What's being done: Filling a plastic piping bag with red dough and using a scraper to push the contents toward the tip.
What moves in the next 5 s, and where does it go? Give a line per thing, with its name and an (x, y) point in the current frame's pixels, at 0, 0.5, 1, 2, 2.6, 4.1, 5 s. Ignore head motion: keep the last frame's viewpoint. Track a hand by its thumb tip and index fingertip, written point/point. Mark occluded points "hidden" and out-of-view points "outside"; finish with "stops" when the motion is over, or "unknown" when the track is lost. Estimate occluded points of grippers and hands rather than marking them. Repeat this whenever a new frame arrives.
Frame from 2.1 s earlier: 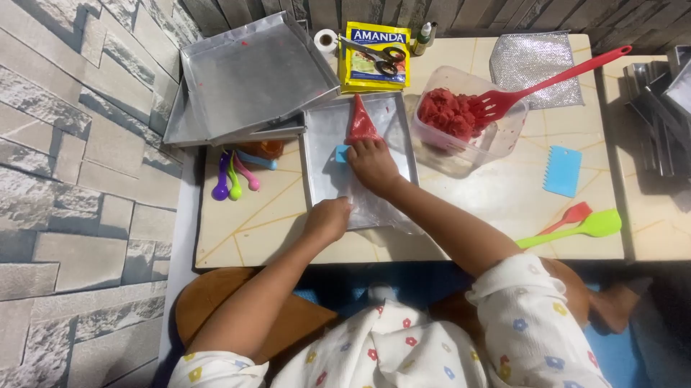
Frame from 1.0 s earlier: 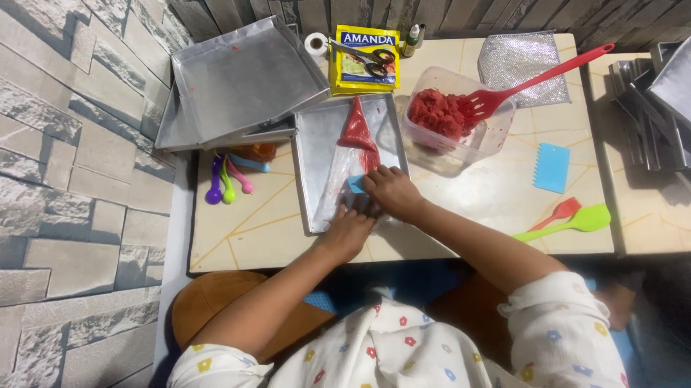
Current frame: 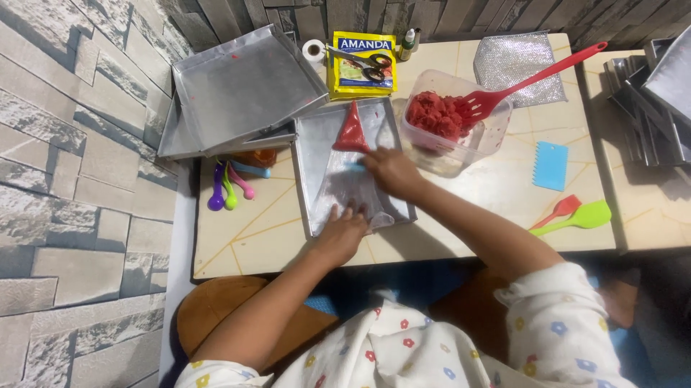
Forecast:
clear piping bag with red dough: (348, 157) (346, 157) (339, 159) (341, 159) (341, 179) (352, 165) (356, 209)
rounded blue dough scraper: (355, 166) (359, 182) (351, 160) (343, 179) (340, 166) (337, 190) (331, 178)
left hand: (370, 231)/(367, 227) (369, 226)/(375, 226) (362, 229)/(367, 231) (379, 233)/(381, 235) (386, 245)/(388, 243) (342, 218)/(340, 212) (342, 220)/(342, 225)
right hand: (361, 164)/(358, 164) (371, 183)/(367, 180) (368, 165)/(361, 158) (358, 182)/(353, 177) (359, 168)/(350, 162) (348, 187)/(343, 187) (354, 186)/(343, 177)

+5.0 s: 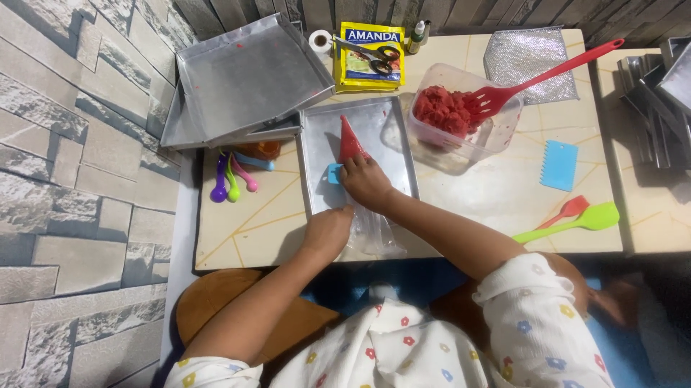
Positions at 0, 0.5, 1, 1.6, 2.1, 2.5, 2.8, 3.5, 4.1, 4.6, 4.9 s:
clear piping bag with red dough: (360, 205) (355, 177) (358, 199) (362, 208) (359, 180) (351, 177) (355, 179) (356, 186) (357, 189) (358, 194) (360, 204)
rounded blue dough scraper: (335, 174) (365, 145) (338, 174) (330, 167) (377, 146) (370, 180) (363, 180) (349, 172) (347, 166) (340, 178) (337, 177)
left hand: (346, 216)/(345, 221) (342, 204)/(345, 188) (352, 219)/(344, 208) (349, 215)/(346, 218) (366, 214)/(340, 190) (342, 207)/(343, 202) (366, 218)/(348, 203) (360, 219)/(357, 210) (356, 223)/(359, 214) (355, 226)/(355, 214) (354, 229)/(355, 218)
right hand: (358, 181)/(347, 172) (374, 152)/(371, 148) (356, 175)/(349, 170) (357, 182)/(345, 169) (385, 156)/(384, 149) (384, 174)/(380, 177) (377, 174)/(373, 178) (369, 174)/(359, 169) (368, 170)/(362, 164) (356, 177)/(350, 175) (356, 180)/(346, 174)

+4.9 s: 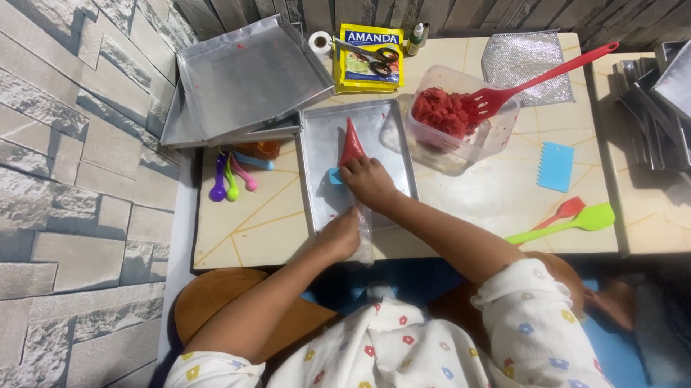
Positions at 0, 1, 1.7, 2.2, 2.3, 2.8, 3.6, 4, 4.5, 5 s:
clear piping bag with red dough: (357, 203) (358, 175) (356, 172) (364, 171) (365, 169) (370, 173) (366, 179) (372, 180) (362, 183) (378, 180)
rounded blue dough scraper: (335, 176) (447, 173) (437, 183) (464, 190) stops
left hand: (351, 226)/(353, 216) (374, 245)/(381, 218) (349, 224)/(356, 213) (371, 203)/(367, 182) (365, 198)/(364, 182) (338, 176)/(343, 168) (340, 169)/(353, 163) (365, 186)/(358, 171) (361, 184)/(354, 165) (374, 196)/(356, 155)
right hand: (354, 179)/(344, 172) (456, 179)/(453, 156) (426, 186)/(430, 168) (373, 207)/(374, 194) (383, 198)/(380, 197) (403, 173)/(402, 164) (386, 180)/(385, 173) (391, 177)/(391, 169) (372, 187)/(372, 174) (398, 160)/(394, 162)

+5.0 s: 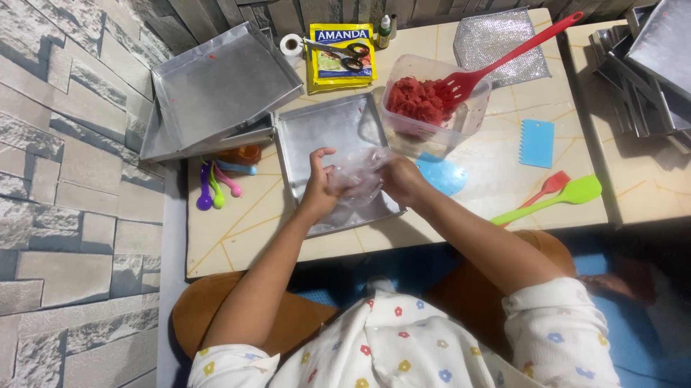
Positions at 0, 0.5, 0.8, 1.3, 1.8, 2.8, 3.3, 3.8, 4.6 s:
clear piping bag with red dough: (356, 175) (353, 183) (347, 180) (341, 181) (345, 186) (347, 178) (337, 171) (328, 158) (362, 182)
left hand: (354, 191)/(331, 153) (340, 177)/(326, 158) (330, 167)/(327, 174) (346, 171)/(334, 164) (345, 171)/(327, 162) (341, 176)/(326, 163) (325, 170)/(301, 150) (315, 160)/(301, 149) (366, 190)/(366, 182)
right hand: (374, 153)/(370, 156) (358, 171)/(358, 162) (361, 170)/(372, 151) (357, 179)/(363, 157) (357, 179)/(351, 169) (361, 183)/(361, 130) (360, 182)/(355, 131) (476, 95)/(469, 79) (356, 203)/(344, 152)

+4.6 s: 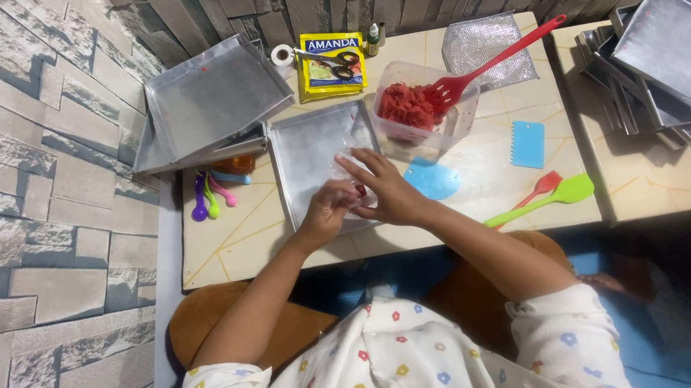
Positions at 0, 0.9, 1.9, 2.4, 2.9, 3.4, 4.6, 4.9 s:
clear piping bag with red dough: (356, 190) (343, 192) (344, 181) (328, 168) stops
red slotted spatula: (483, 69) (483, 69) (483, 69) (483, 69) (490, 70) (498, 88) (483, 95) (484, 97)
left hand: (360, 197)/(360, 189) (345, 193)/(340, 174) (339, 191)/(351, 169) (319, 182)/(332, 159) (319, 176)/(328, 153) (319, 179)/(330, 156) stops
right hand: (351, 210)/(336, 160) (351, 188)/(345, 159) (363, 191)/(363, 144) (468, 100)/(462, 87) (465, 84)/(475, 81) (473, 84)/(476, 82) (407, 128)/(443, 90) (406, 126)/(441, 98)

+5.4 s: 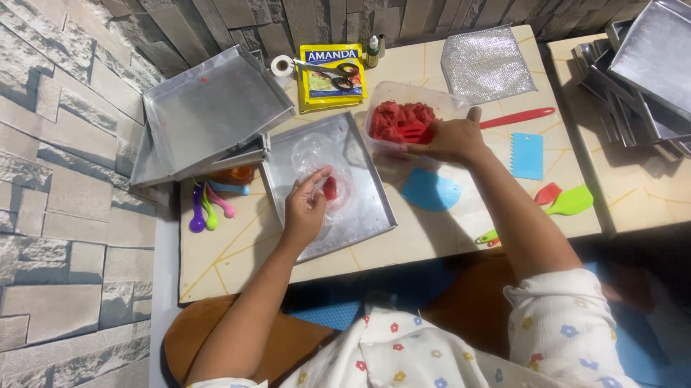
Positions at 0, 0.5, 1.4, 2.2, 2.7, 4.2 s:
red slotted spatula: (475, 125) (470, 127) (379, 178) (396, 187) (405, 175) (398, 180)
left hand: (320, 193)/(329, 171) (322, 194)/(329, 169) (318, 188)/(310, 154) (326, 195)/(320, 161) stops
right hand: (397, 147)/(432, 150) (410, 116)/(427, 143) (362, 179)/(361, 178) (371, 182)/(361, 177) (382, 166)/(370, 163) (377, 169)/(371, 166)

